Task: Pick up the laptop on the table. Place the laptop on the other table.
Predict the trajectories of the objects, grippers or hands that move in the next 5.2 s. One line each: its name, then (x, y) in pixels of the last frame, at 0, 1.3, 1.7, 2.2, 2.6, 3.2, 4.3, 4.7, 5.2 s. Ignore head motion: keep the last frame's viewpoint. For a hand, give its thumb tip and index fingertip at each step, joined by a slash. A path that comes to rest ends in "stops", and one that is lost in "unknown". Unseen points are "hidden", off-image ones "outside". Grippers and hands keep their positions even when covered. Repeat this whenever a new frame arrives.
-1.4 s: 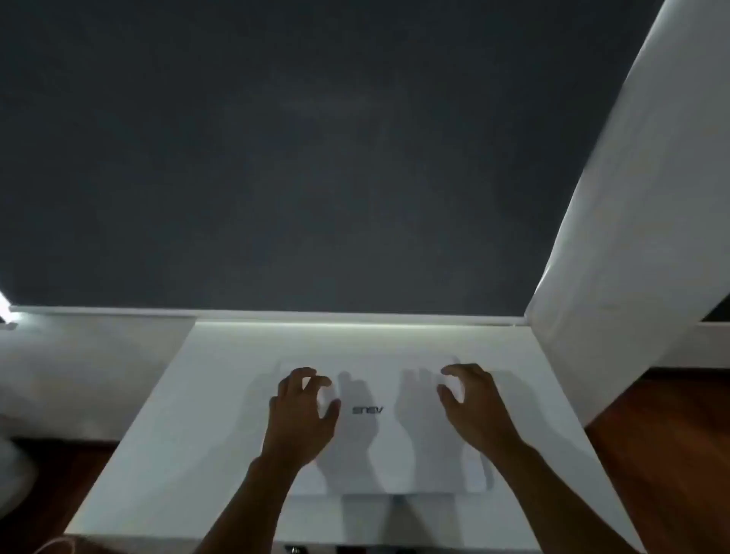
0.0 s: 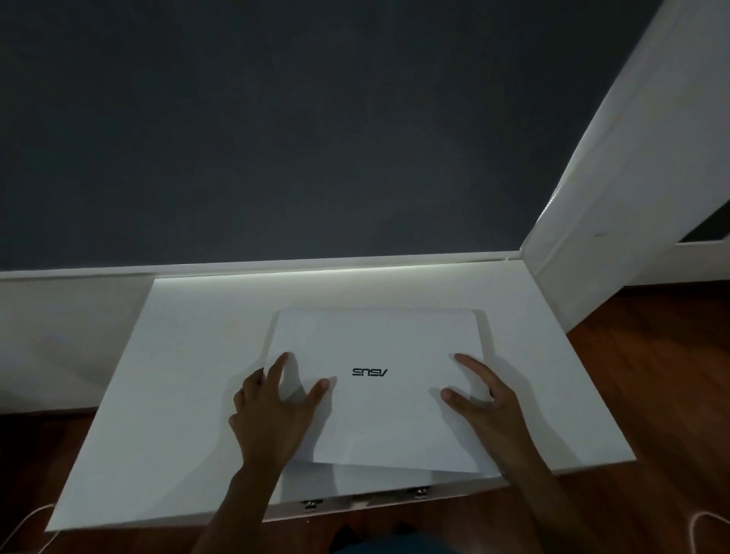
white ASUS laptop: (374, 385) outside outside outside outside outside outside outside outside
left hand: (328, 381)/(286, 354) outside outside outside outside outside outside outside outside
right hand: (443, 395)/(451, 358) outside outside outside outside outside outside outside outside

